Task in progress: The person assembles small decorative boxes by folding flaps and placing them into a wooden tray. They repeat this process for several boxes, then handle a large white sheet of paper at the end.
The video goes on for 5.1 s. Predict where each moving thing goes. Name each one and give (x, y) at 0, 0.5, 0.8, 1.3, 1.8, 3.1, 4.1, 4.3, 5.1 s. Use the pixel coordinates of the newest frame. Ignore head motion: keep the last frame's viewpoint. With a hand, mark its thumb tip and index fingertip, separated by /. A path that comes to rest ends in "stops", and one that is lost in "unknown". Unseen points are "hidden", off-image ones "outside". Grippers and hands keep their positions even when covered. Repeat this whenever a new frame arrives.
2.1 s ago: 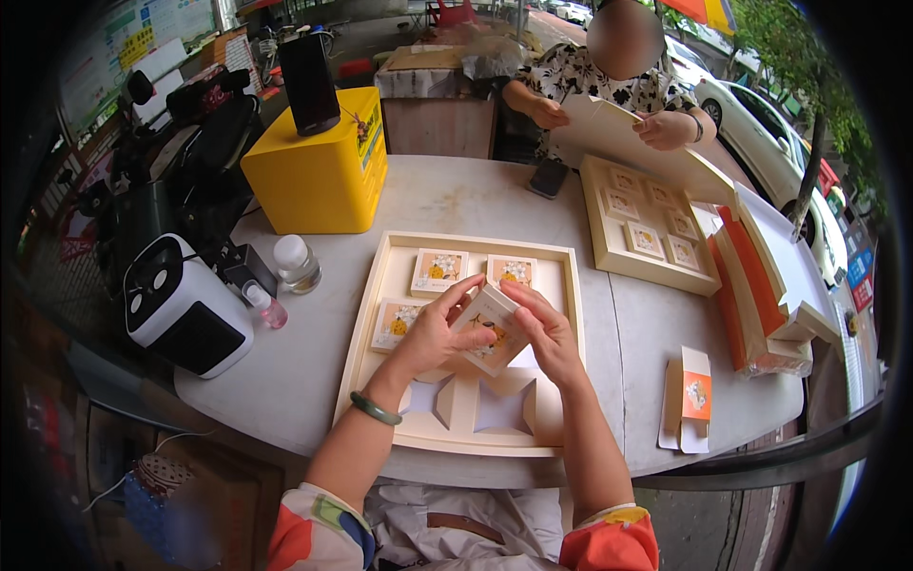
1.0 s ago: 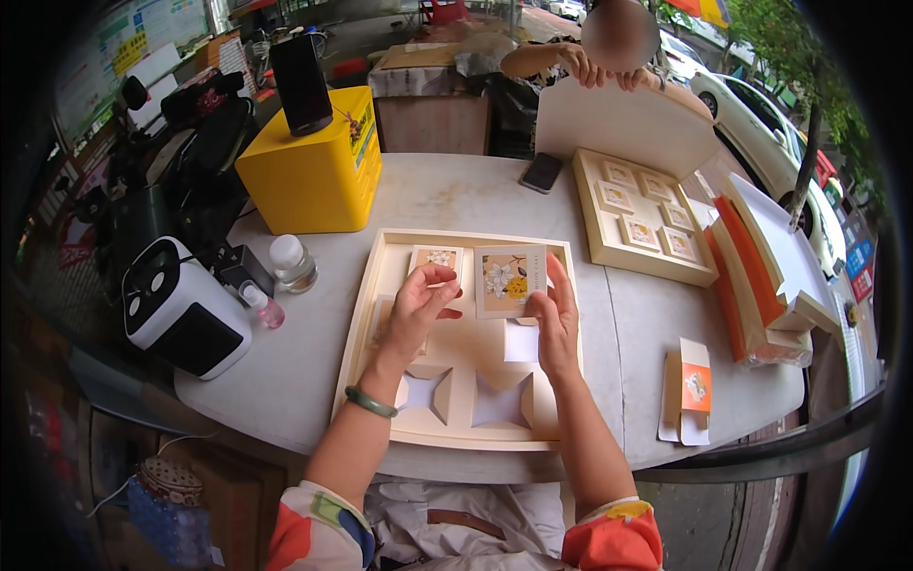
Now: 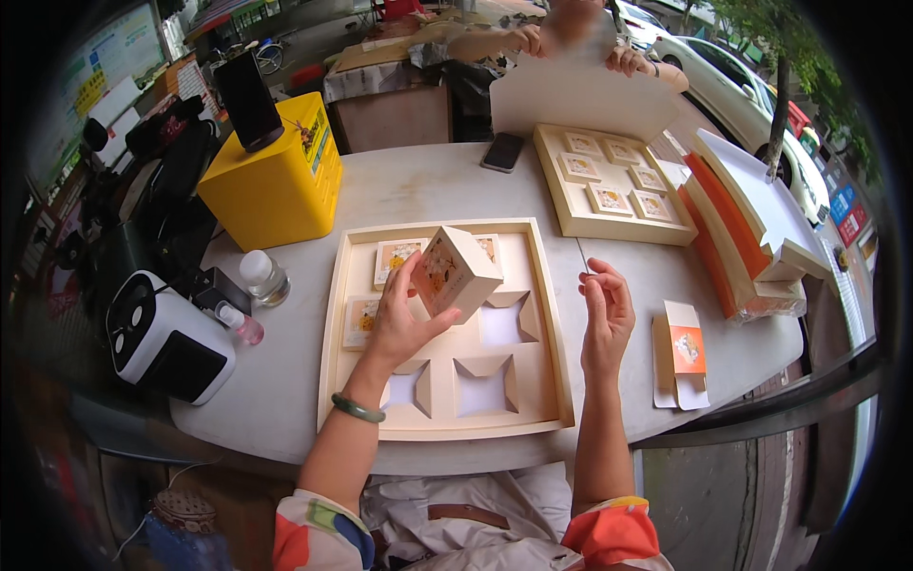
small floral mooncake box: (455, 276) (506, 306) (501, 304) (508, 307) stops
left hand: (453, 314)/(418, 251) (499, 340)/(500, 279) (491, 336)/(503, 281) (501, 340)/(514, 277) (520, 341)/(529, 281) (520, 345)/(528, 284) (530, 350)/(525, 294) (528, 347)/(526, 290) (529, 510)/(536, 424)
right hand: (590, 281)/(585, 280) (550, 356)/(564, 332) (550, 358)/(558, 337) (550, 359)/(559, 336) (548, 363)/(557, 326) (550, 365)/(553, 335) stops

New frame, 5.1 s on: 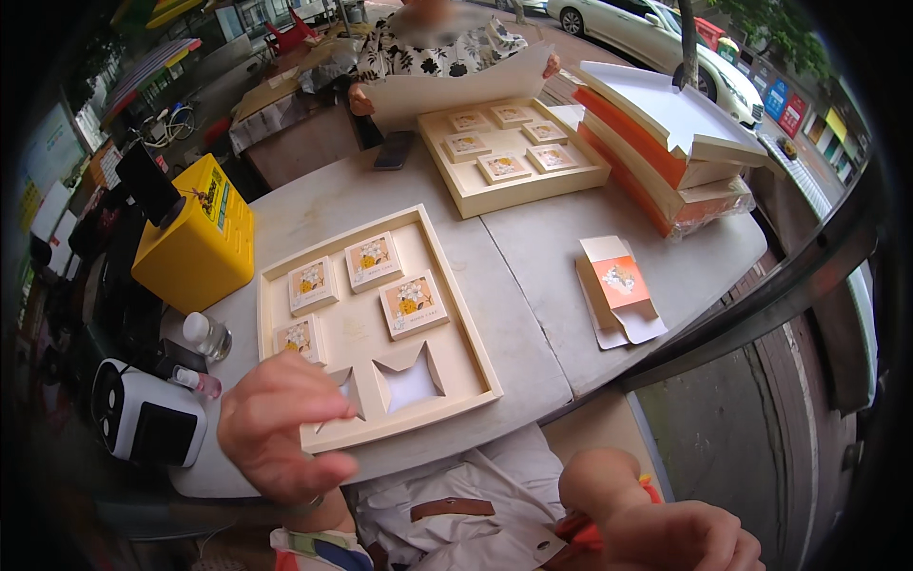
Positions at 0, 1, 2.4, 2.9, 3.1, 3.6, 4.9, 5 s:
small floral mooncake box with orange panel: (618, 285) (615, 284) (387, 260) (345, 249) (344, 254) (357, 285) (362, 280) (363, 276)
left hand: (367, 485)/(330, 400) outside (361, 414)/(299, 343) (330, 262)/(314, 248) (325, 272)/(324, 255) (340, 281)/(346, 268) (341, 278)/(353, 273) (342, 279)/(354, 274)
right hand: outside (624, 314)/(627, 292) (452, 284)/(448, 254) (390, 241)/(384, 223) (394, 250)/(388, 236) (373, 269)/(371, 260) (392, 245)/(381, 248) (393, 244)/(381, 247)

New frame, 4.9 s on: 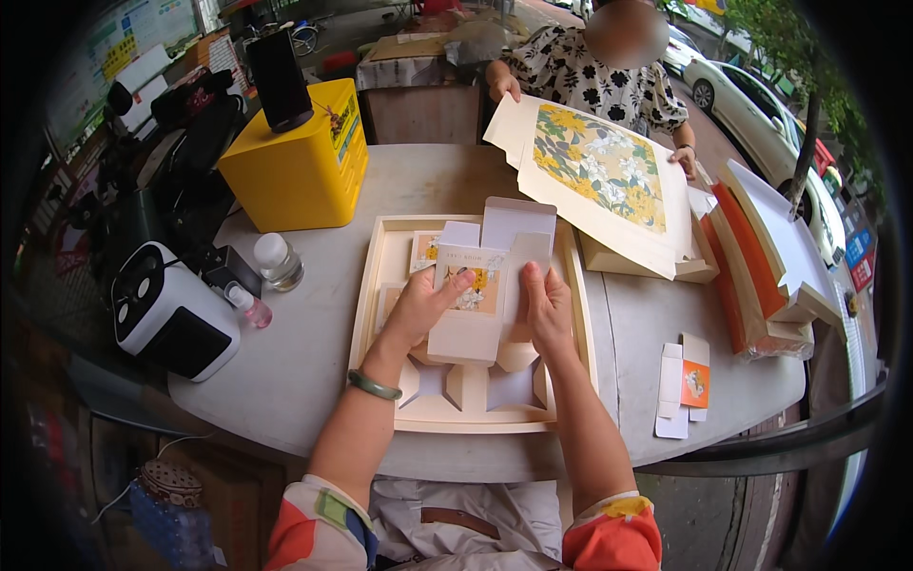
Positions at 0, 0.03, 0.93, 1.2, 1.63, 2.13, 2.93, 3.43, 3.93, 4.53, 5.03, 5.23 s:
small floral mooncake box with orange panel: (486, 283) (490, 280) (483, 290) (491, 294) (484, 296) (489, 288) (485, 307) (480, 310) (480, 321) (479, 321) (486, 321) (486, 321)
left hand: (470, 274)/(479, 271) (470, 274)/(479, 273) (462, 266)/(476, 257) (473, 281)/(474, 260) (465, 270)/(468, 260) (479, 284)/(461, 249) (476, 284)/(470, 267) (461, 267)/(465, 250) (471, 277)/(475, 256) (482, 287)/(470, 254) (497, 312)/(475, 250) (497, 314)/(475, 250)
right hand: (531, 264)/(514, 259) (534, 263)/(515, 259) (514, 271)/(528, 243) (521, 270)/(512, 256) (508, 275)/(493, 284) (512, 273)/(511, 254) (510, 278)/(508, 276) (515, 267)/(514, 255) (507, 277)/(502, 273) (505, 279)/(498, 270) (516, 272)/(504, 265) (517, 272)/(506, 265)

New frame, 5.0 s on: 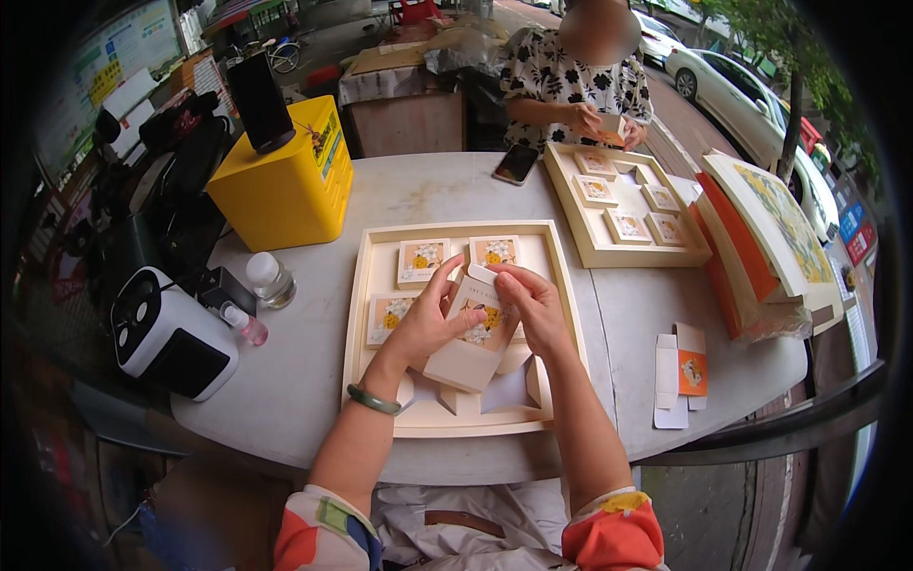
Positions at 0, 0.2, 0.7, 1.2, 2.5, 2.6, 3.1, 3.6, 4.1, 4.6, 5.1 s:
small floral mooncake box with orange panel: (475, 325) (475, 325) (475, 325) (472, 324) (464, 326) (463, 325) (463, 327) (458, 318) (469, 274) (472, 280) (479, 289)
left hand: (485, 316)/(460, 256) (485, 318)/(460, 257) (485, 319)/(459, 258) (476, 308)/(453, 254) (472, 306)/(460, 258) (468, 302)/(460, 258) (465, 296)/(461, 260) (439, 270)/(451, 264) (415, 260)/(446, 260) (450, 274)/(440, 237) (461, 284)/(447, 243)
right hand: (501, 275)/(489, 269) (502, 275)/(491, 269) (498, 280)/(486, 273) (495, 294)/(485, 268) (497, 288)/(483, 268) (490, 294)/(480, 268) (490, 289)/(477, 273) (509, 281)/(496, 254) (469, 315)/(487, 271) (480, 297)/(513, 249) (492, 285)/(523, 238)

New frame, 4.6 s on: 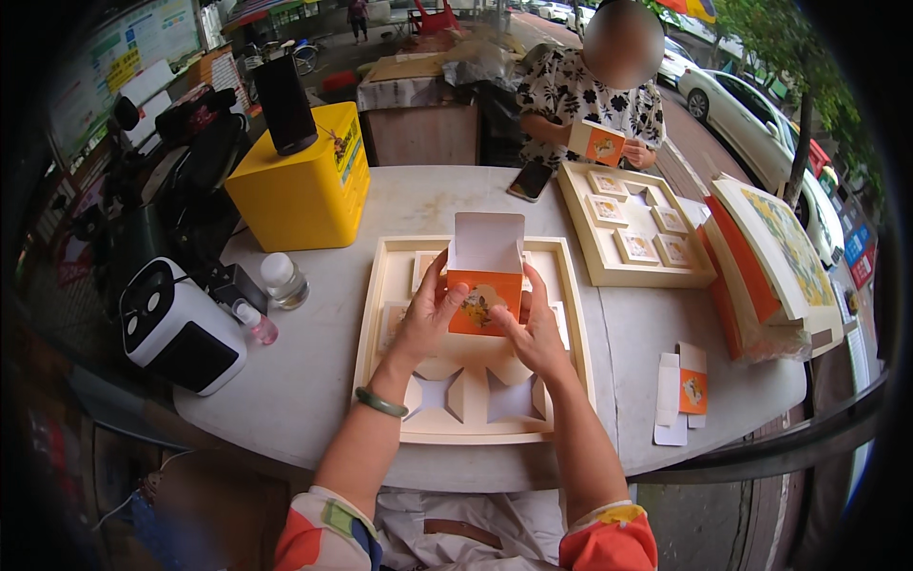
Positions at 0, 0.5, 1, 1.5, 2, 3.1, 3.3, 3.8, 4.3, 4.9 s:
small floral mooncake box with orange panel: (484, 293) (491, 301) (494, 313) (490, 311) (489, 312) (489, 319) (489, 317) (487, 314) (486, 321) (481, 320)
left hand: (463, 285)/(455, 249) (474, 296)/(460, 255) (480, 310)/(467, 264) (478, 305)/(464, 264) (478, 308)/(463, 271) (482, 315)/(473, 297) (481, 312)/(475, 287) (473, 298)/(459, 262) (472, 302)/(465, 273) (482, 309)/(467, 269)
right hand: (491, 309)/(525, 264) (504, 298)/(534, 254) (503, 300)/(523, 264) (503, 297)/(519, 266) (503, 297)/(518, 268) (496, 308)/(508, 301) (497, 305)/(509, 290) (508, 294)/(524, 258) (504, 301)/(511, 283) (499, 302)/(509, 295)

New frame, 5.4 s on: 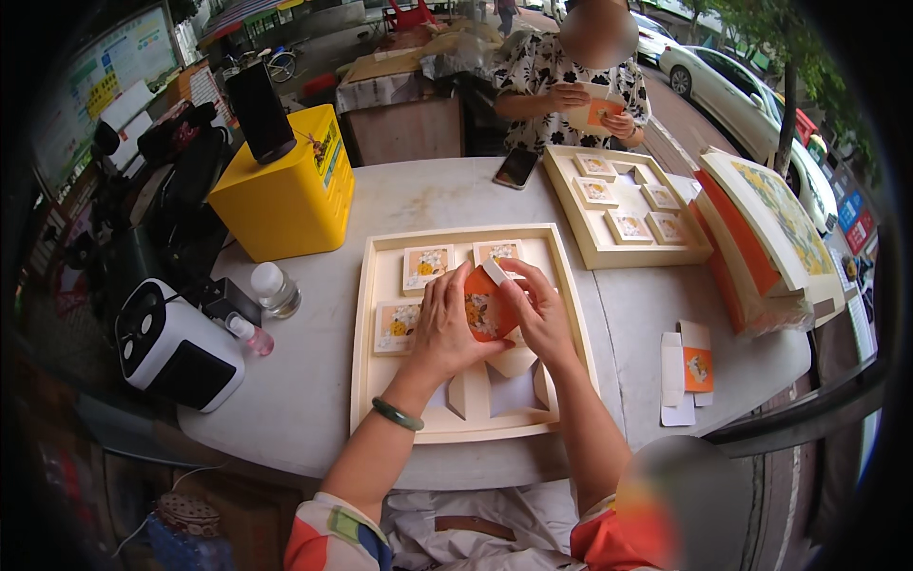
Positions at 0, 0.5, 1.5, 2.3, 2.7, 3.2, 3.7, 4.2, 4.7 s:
small floral mooncake box with orange panel: (488, 303) (491, 302) (480, 302) (476, 286) (461, 283) (465, 286) (463, 296) (451, 311) (398, 323)
left hand: (503, 340)/(467, 260) (500, 340)/(472, 266) (493, 330)/(464, 263) (471, 299)/(439, 244) (414, 272)/(464, 257) (415, 267)/(444, 247) (426, 273)/(431, 255) (476, 338)/(440, 274) (407, 349)/(363, 293)
right hand: (505, 284)/(502, 265) (508, 283)/(501, 264) (477, 316)/(482, 267) (520, 280)/(534, 239) (469, 336)/(510, 244) (465, 339)/(502, 250) (466, 338)/(499, 254) (461, 352)/(471, 273) (514, 282)/(526, 242)

